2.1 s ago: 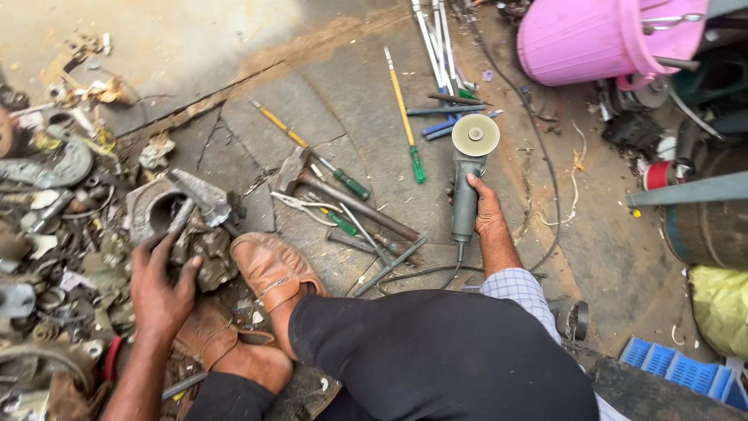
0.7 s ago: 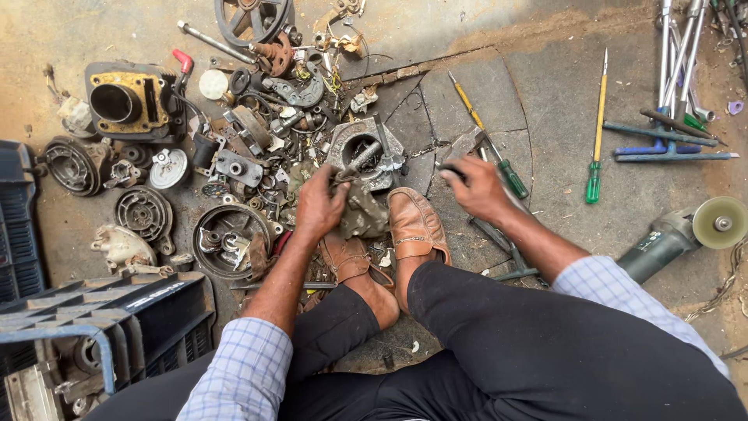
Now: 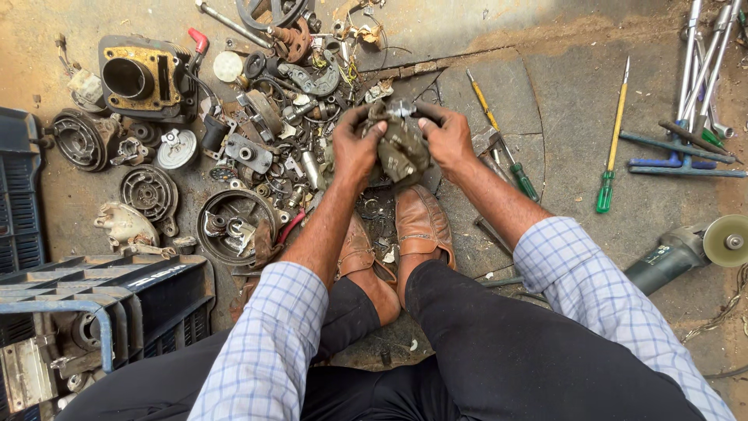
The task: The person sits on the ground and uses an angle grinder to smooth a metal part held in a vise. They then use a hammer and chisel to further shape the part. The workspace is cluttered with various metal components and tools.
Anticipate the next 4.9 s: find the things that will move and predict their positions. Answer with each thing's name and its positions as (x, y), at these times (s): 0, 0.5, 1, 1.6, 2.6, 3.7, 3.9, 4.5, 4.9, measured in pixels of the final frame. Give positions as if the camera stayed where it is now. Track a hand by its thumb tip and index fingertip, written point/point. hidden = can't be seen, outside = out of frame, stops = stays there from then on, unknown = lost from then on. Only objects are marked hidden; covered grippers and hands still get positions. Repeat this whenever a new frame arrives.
camouflage rag: (397, 150) (378, 153) (364, 204) (355, 205) (379, 202) (358, 210) (366, 215) stops
small aluminium part: (401, 111) (385, 121) (353, 185) (351, 184) (375, 174) (368, 197) stops
long steel rod: (417, 137) (425, 140) (430, 150) stops
left hand: (384, 128)/(373, 109) (367, 134)/(360, 121) (345, 198)/(338, 192) (342, 196)/(334, 191) (374, 182)/(368, 175) (361, 215)/(352, 208) (367, 222)/(360, 211) (367, 221)/(358, 209) (367, 221)/(357, 189)
right hand: (420, 121)/(413, 105) (430, 119)/(427, 96) (434, 185)/(438, 184) (391, 225)/(390, 217) (389, 227)/(390, 205) (385, 222)/(381, 193) (390, 219)/(388, 201) (391, 222)/(392, 201) (392, 220)/(395, 194)

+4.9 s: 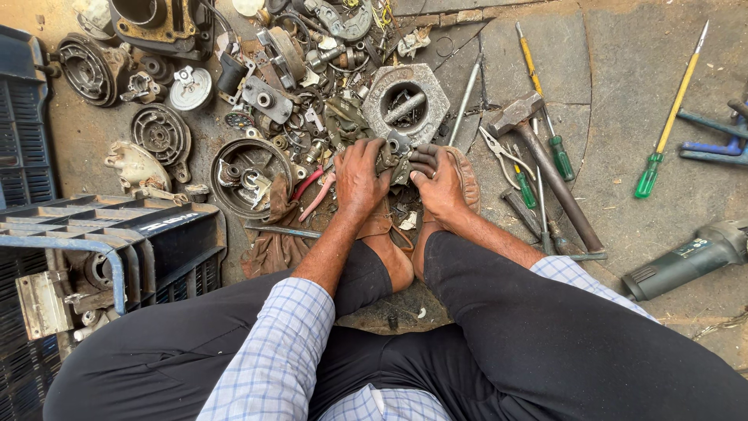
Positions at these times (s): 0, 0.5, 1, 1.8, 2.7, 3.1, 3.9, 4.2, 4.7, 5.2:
camouflage rag: (388, 166) (350, 124) (349, 123) (396, 159) (381, 153) (380, 148) (360, 148) (340, 142) stops
small aluminium part: (396, 145) (394, 146) (396, 150) (390, 139) (390, 140) (400, 140) (408, 132) (412, 127) stops
long steel rod: (465, 101) (465, 101) (465, 101) (471, 97) (420, 165) (421, 173) (419, 181) (418, 180) (411, 161) (411, 156)
left hand: (388, 173)/(381, 139) (392, 168)/(384, 140) (392, 165)/(382, 144) (391, 150)/(384, 128) (388, 165)/(368, 140) (397, 171)/(386, 140) (356, 171)/(341, 141) (385, 169)/(376, 141) (392, 177)/(391, 155) (395, 184)/(398, 168)
right hand: (414, 175)/(420, 148) (408, 176)/(413, 146) (409, 178)/(413, 152) (454, 139)/(462, 136) (461, 204)/(452, 180) (460, 211)/(453, 189) (425, 201)/(420, 198) (415, 201)/(418, 196) (409, 187)/(419, 178) (410, 182)/(419, 172)

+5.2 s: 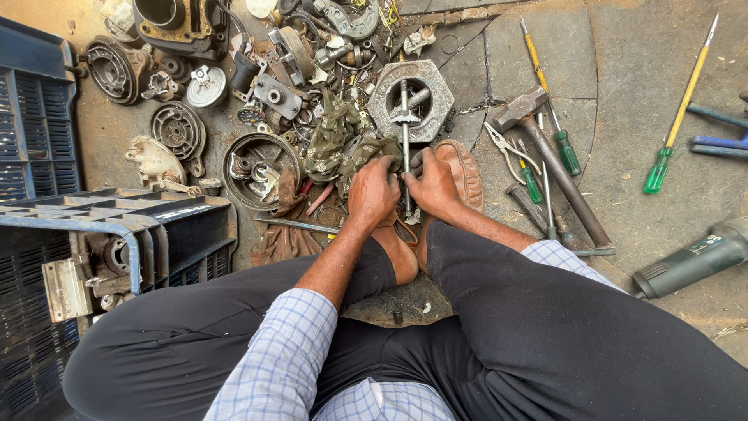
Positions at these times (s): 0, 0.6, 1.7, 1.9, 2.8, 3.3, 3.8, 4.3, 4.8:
camouflage rag: (341, 143) (341, 143) (341, 143) (341, 143) (341, 143) (341, 143) (341, 143) (331, 133) (329, 157)
small aluminium part: (404, 118) (405, 117) (409, 109) (409, 107) (409, 103) (415, 102) (409, 106) (402, 123) (402, 123)
long steel rod: (406, 146) (405, 139) (408, 122) (410, 119) (410, 107) (413, 103) (407, 103) (402, 122) (402, 122)
left hand: (391, 175)/(395, 160) (407, 189)/(402, 166) (406, 162)/(400, 151) (407, 153)/(399, 146) (412, 149)/(397, 147) (409, 103)/(399, 101) (395, 108)/(395, 106) (375, 173)/(363, 144) (354, 175)/(343, 175)
right hand: (407, 174)/(416, 165) (409, 173)/(416, 162) (418, 166)/(421, 160) (419, 167)/(424, 160) (439, 141)/(441, 135) (430, 130)/(430, 104) (433, 129)/(437, 104) (489, 168)/(499, 151) (422, 289)/(406, 262)

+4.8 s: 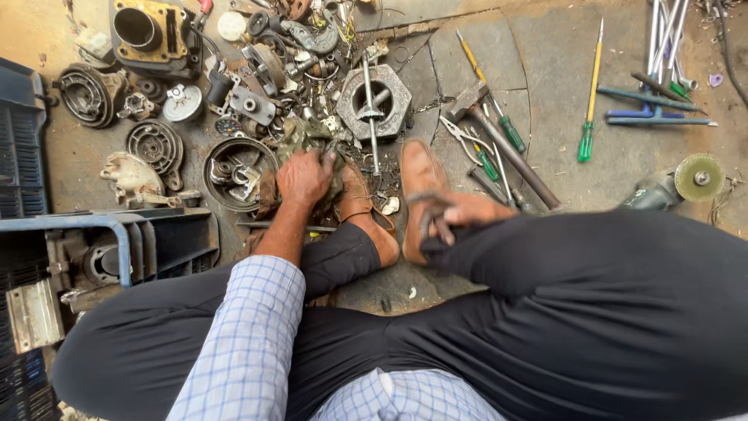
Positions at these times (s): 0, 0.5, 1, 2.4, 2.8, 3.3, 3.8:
camouflage rag: (306, 146) (327, 164) (321, 157) (307, 169) stops
hammer: (498, 138) (498, 138) (498, 138) (498, 138) (498, 138) (501, 138) (515, 112)
steel chisel: (269, 226) (269, 226) (269, 226) (305, 232) (294, 234) (247, 203) (326, 97)
left hand: (332, 161)/(321, 164) (328, 171)/(324, 151) (321, 149)/(317, 139) (294, 226)/(295, 222) (283, 230)/(295, 216) (241, 223)/(246, 206) (347, 106)/(347, 99)
right hand: (409, 243)/(391, 223) (455, 201)/(452, 192) (535, 195)/(537, 187) (528, 206)/(535, 189) (553, 205)/(569, 183) (522, 184)/(540, 174) (561, 140)/(567, 126)

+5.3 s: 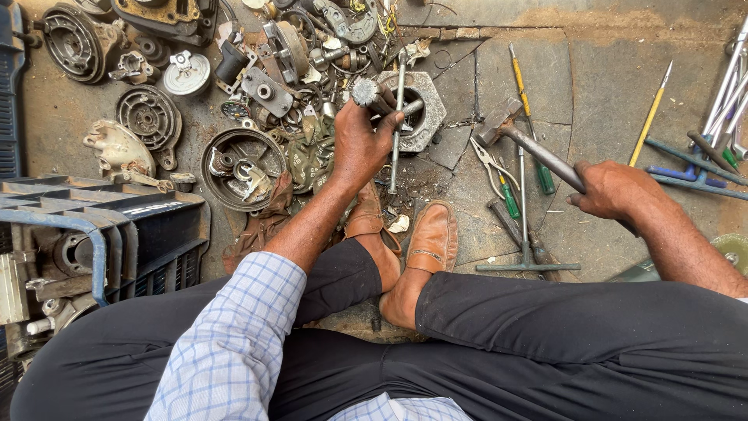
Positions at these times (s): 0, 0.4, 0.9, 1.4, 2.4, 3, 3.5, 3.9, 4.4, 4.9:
hammer: (540, 151) (543, 152) (541, 151) (543, 152) (553, 166) (725, 200) (470, 174) (484, 170) (517, 193) (516, 176)
steel chisel: (374, 98) (375, 98) (377, 104) (374, 103) (392, 113) (407, 113) (409, 136) (415, 132) (449, 121) (442, 122)
left hand: (402, 114)/(391, 106) (402, 114)/(390, 103) (405, 115)/(393, 106) (402, 114)/(391, 104) (413, 125)/(409, 112) (421, 128)/(412, 120) (423, 137)/(425, 122) (442, 127)/(442, 109) (470, 104)/(454, 121) (469, 110)/(450, 118)
right hand: (574, 201)/(586, 184) (576, 204)/(588, 187) (576, 203)/(589, 185) (579, 204)/(592, 186) (555, 199)/(564, 173) (733, 329)/(682, 261) (472, 232)/(479, 175) (475, 222)/(484, 166) (508, 236)/(525, 180) (502, 218)/(521, 165)

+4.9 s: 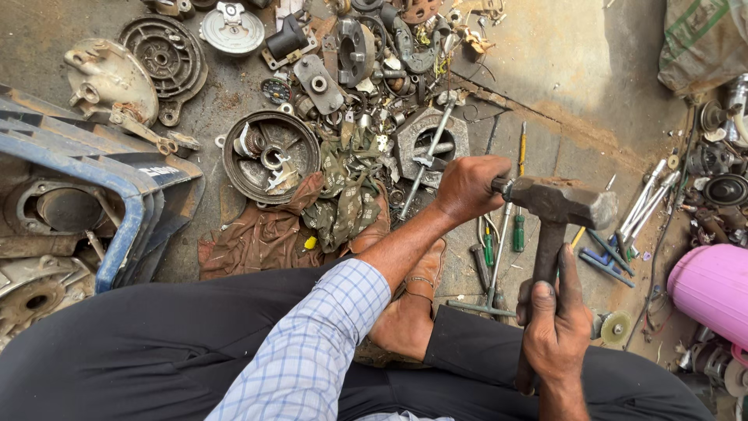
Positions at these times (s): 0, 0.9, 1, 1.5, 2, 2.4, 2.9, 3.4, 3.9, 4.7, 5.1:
hammer: (547, 251) (556, 265) (576, 261) (571, 276) (538, 278) (645, 345) (656, 350) (698, 403) outside (516, 283) (484, 277)
steel chisel: (485, 181) (493, 202) (491, 191) (494, 191) (487, 203) (492, 200) (497, 199) (493, 191) (494, 198) (412, 115) (405, 129)
left hand: (513, 181)/(495, 182) (510, 189)/(494, 190) (509, 188)/(492, 192) (502, 188)/(499, 189) (504, 192)/(499, 191) (496, 196)/(496, 199) (500, 191)/(500, 190) (497, 186)/(496, 187) (495, 198)/(496, 193) (441, 125)/(429, 133) (431, 139)/(419, 144)
right hand: (539, 287)/(567, 248) (545, 291)/(576, 255) (567, 301)/(600, 262) (561, 313)/(590, 274) (537, 300)/(516, 300) (559, 306)/(545, 294) (572, 313)/(548, 309) (547, 287)/(533, 293) (587, 311)/(560, 313) (512, 271)/(510, 280) (469, 275)/(474, 282)

